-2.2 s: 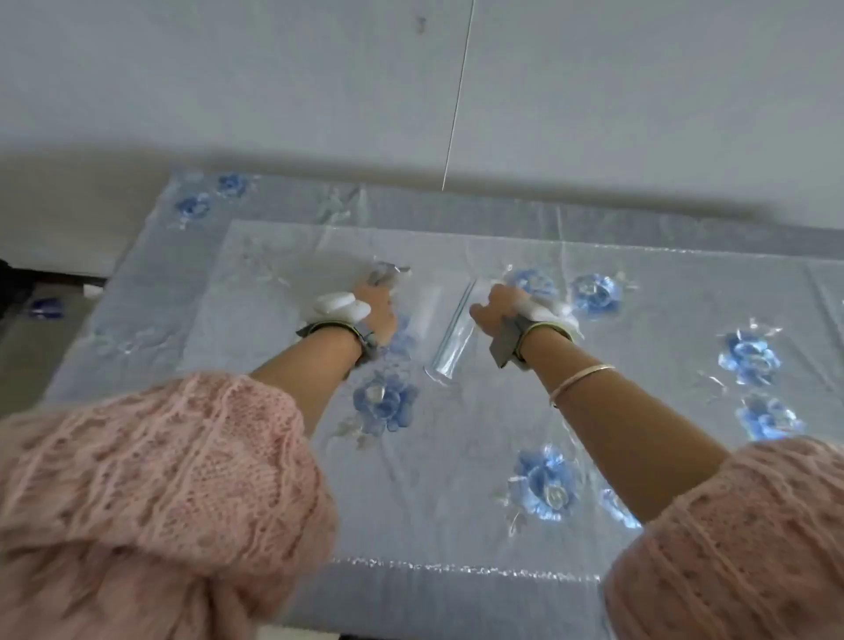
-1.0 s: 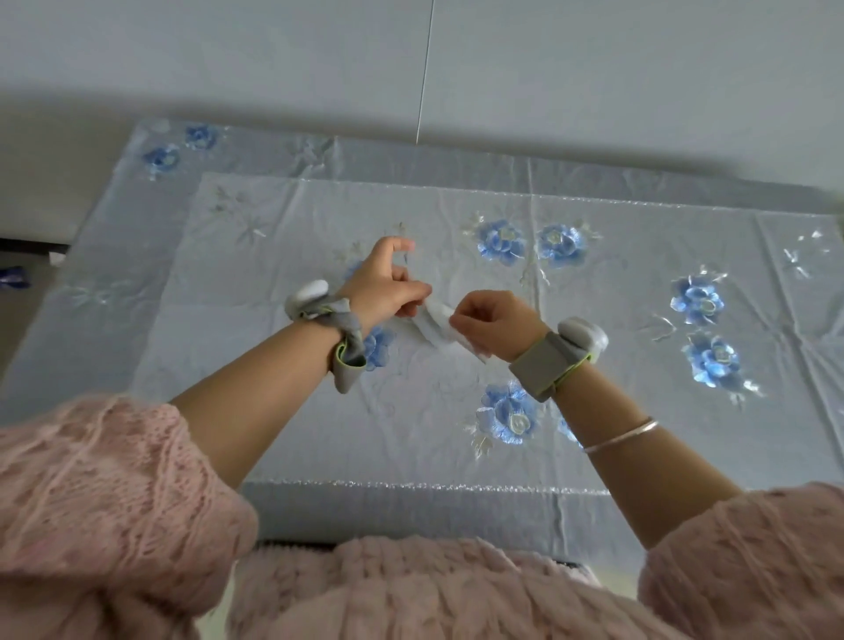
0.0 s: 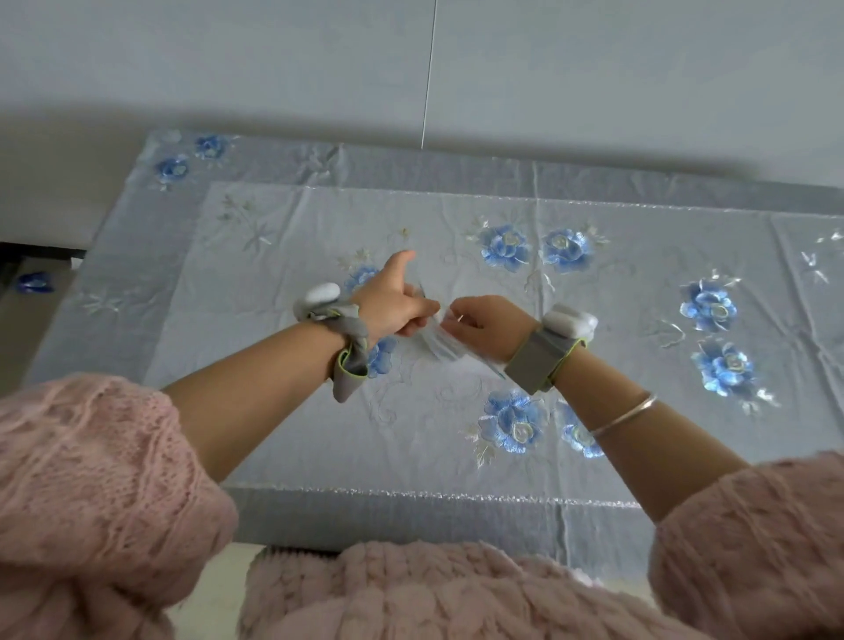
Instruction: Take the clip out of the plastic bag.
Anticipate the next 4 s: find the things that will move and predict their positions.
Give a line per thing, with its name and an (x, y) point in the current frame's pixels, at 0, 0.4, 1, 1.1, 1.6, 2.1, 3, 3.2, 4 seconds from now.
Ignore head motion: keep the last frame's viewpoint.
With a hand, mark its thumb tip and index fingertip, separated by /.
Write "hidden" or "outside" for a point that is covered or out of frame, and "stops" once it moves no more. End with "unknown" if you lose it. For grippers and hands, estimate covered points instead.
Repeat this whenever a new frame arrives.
clear plastic zip bag: (442, 338) (435, 329) (443, 339) (443, 340) (459, 355) (465, 363) (445, 336) (448, 321) (433, 338)
left hand: (433, 306)/(411, 253) (425, 337)/(437, 329) (429, 319)/(421, 338) (430, 321)/(419, 336) (454, 324)/(458, 339) (434, 368)/(419, 379) (445, 287)/(451, 281) (429, 269)/(432, 260) (410, 343)/(401, 362)
right hand: (441, 315)/(447, 325) (450, 299)/(457, 315) (451, 309)/(454, 319) (455, 307)/(458, 320) (462, 330)/(462, 325) (490, 324)/(488, 328) (498, 332)/(528, 329) (516, 309)/(529, 323) (460, 341)/(460, 327)

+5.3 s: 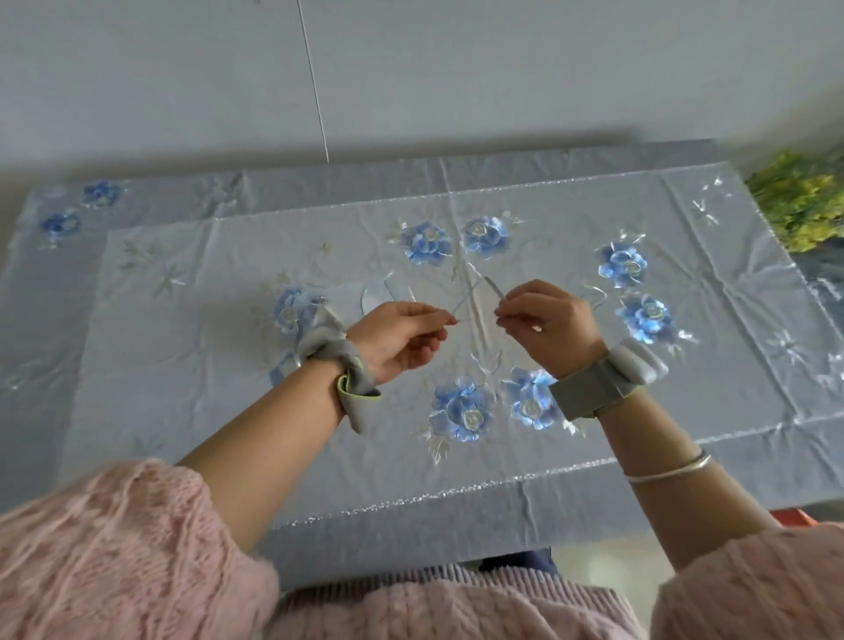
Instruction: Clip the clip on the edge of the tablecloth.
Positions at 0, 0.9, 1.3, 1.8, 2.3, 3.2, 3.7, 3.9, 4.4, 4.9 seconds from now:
clear plastic zip bag: (350, 306) (350, 306) (350, 306) (350, 306) (350, 306) (350, 306) (348, 328) (355, 329) (355, 336) (358, 336)
metal tablecloth clip: (480, 290) (758, 553) (719, 528) (717, 516) (709, 490) (719, 490) stops
metal tablecloth clip: hidden hidden hidden hidden hidden hidden hidden hidden (414, 338) (569, 515)
left hand: (444, 317)/(452, 326) (745, 513)/(730, 503) (716, 482)/(724, 485) (689, 455)/(674, 437) (648, 461)/(618, 407) (438, 343)/(433, 342) (318, 355)/(311, 331) (316, 348)/(310, 346) (332, 335)/(340, 327) (538, 519)/(553, 520)
right hand: (498, 317)/(493, 315) (760, 552)/(778, 570) (701, 529)/(717, 542) (754, 545)/(745, 511) (726, 560)/(734, 505) (509, 358)/(512, 354) (347, 336)/(351, 331) (357, 317)/(370, 330) (447, 335)/(434, 337) (586, 501)/(577, 475)

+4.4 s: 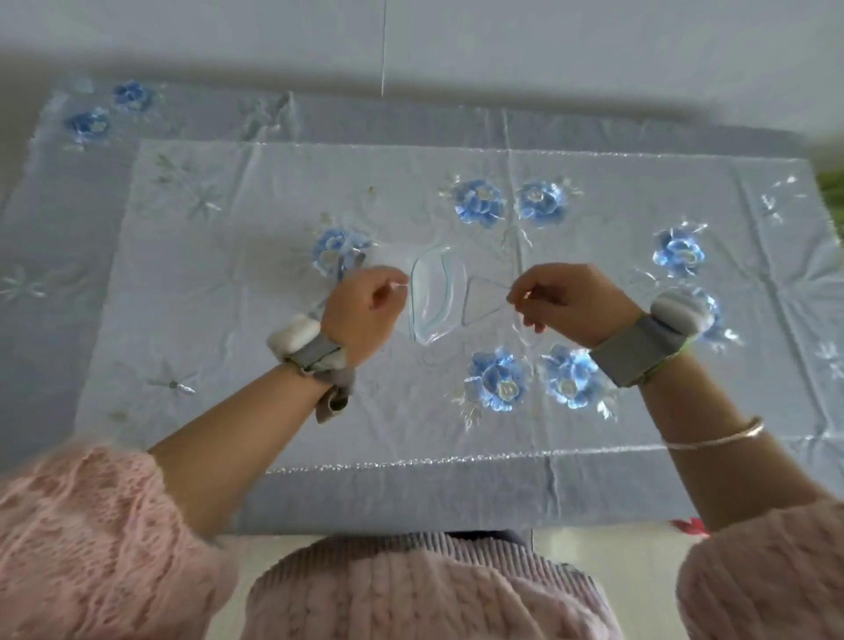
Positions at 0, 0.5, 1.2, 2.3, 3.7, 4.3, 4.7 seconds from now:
metal tablecloth clip: (484, 300) (623, 500) (627, 618) (334, 584) (242, 526) (247, 494) (244, 501)
left hand: (394, 283)/(400, 276) (587, 498)/(606, 502) (600, 576)/(602, 553) (328, 560)/(328, 541) (195, 469)/(184, 421) (196, 467)/(184, 418) (197, 459)/(204, 437)
right hand: (517, 301)/(504, 301) (636, 488)/(635, 462) (629, 608)/(615, 605) (343, 567)/(342, 595) (232, 600)/(266, 494) (236, 571)/(267, 501) (267, 517)/(286, 471)

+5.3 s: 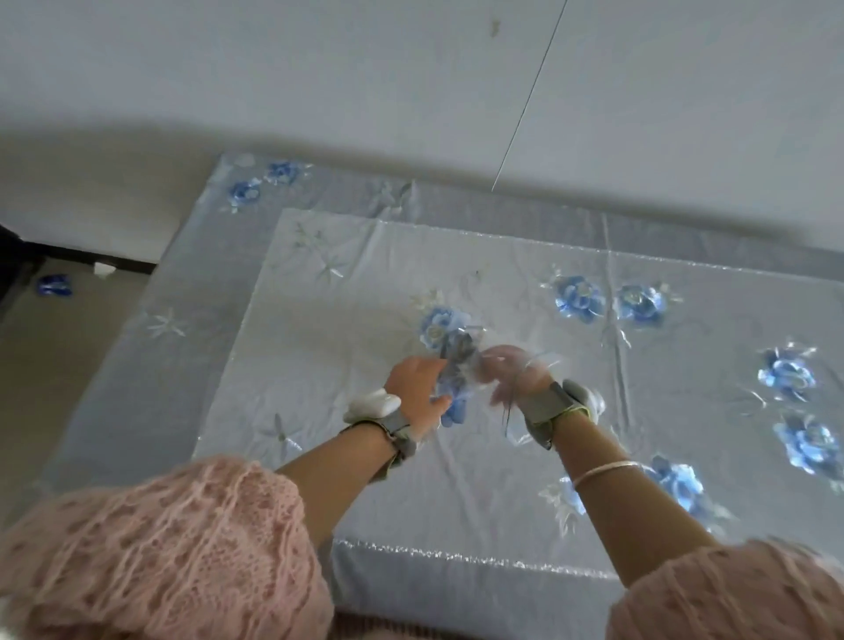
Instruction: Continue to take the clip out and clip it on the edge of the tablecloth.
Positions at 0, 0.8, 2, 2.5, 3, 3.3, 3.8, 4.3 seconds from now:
clear plastic zip bag: (485, 369) (478, 356) (529, 368) stops
metal tablecloth clip: hidden hidden (272, 354) (64, 408) (67, 286) (70, 306) (117, 317) (134, 317)
left hand: (446, 392)/(446, 362) (440, 380)/(438, 374) (252, 338)/(241, 343) (113, 381)/(92, 393) (80, 293)/(65, 291) (92, 322)/(71, 314) (135, 334)/(130, 328) (138, 332)/(156, 333)
right hand: (483, 367)/(476, 356) (485, 341)/(476, 336) (319, 339)/(303, 343) (125, 396)/(118, 395) (126, 312)/(106, 321) (108, 315)/(106, 322) (156, 320)/(150, 331) (166, 324)/(149, 332)

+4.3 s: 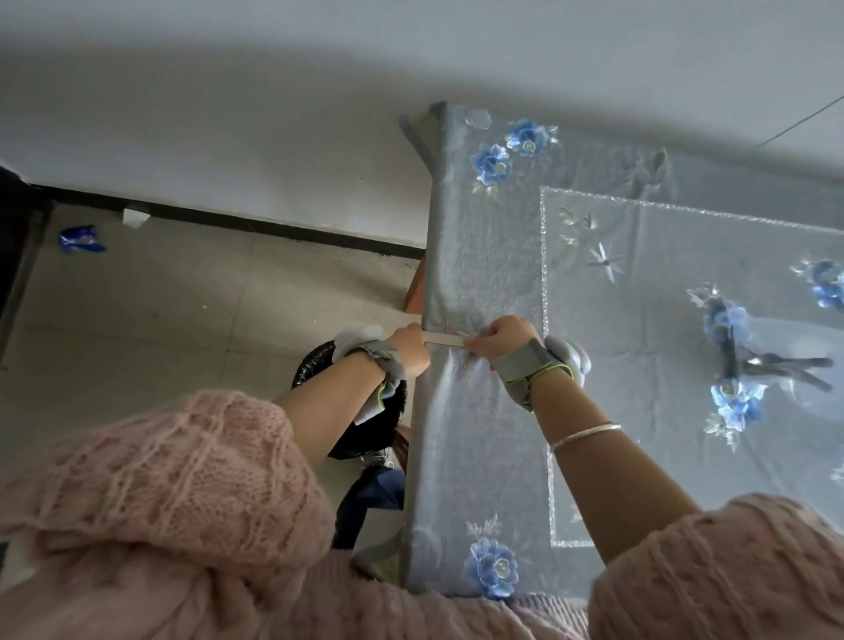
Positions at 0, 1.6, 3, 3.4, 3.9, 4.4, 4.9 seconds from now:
clear plastic zip bag: (789, 367) (729, 357) (711, 334) (700, 337) (710, 361) stops
left hand: (418, 347)/(416, 341) (733, 396)/(735, 355) (717, 396)/(714, 368) (716, 389)/(710, 366) outside outside outside
right hand: (465, 341)/(480, 359) (812, 379)/(791, 381) outside outside outside outside outside

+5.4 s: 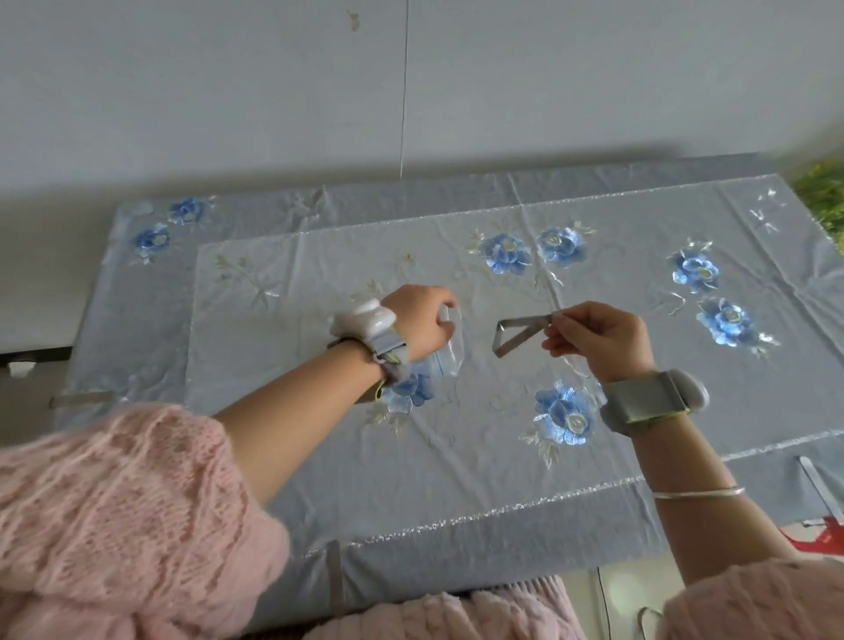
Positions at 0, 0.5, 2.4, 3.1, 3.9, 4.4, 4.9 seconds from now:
clear plastic zip bag: (435, 346) (435, 346) (435, 346) (435, 346) (422, 329) (395, 348) (438, 360)
metal tablecloth clip: (520, 333) (236, 296) (307, 199) stops
metal tablecloth clip: hidden hidden hidden (346, 343) (346, 343) (420, 340) (541, 295)
left hand: (450, 316)/(452, 299) (244, 316)/(235, 310) (304, 196)/(309, 206) (297, 176)/(310, 168) (385, 315)/(389, 299) (379, 353)/(382, 327) (484, 274)/(500, 291)
right hand: (552, 320)/(546, 322) (295, 305)/(277, 303) (310, 203)/(305, 203) (321, 212)/(325, 222) (462, 335)/(448, 337) (430, 341)/(428, 339) (565, 307)/(567, 310)

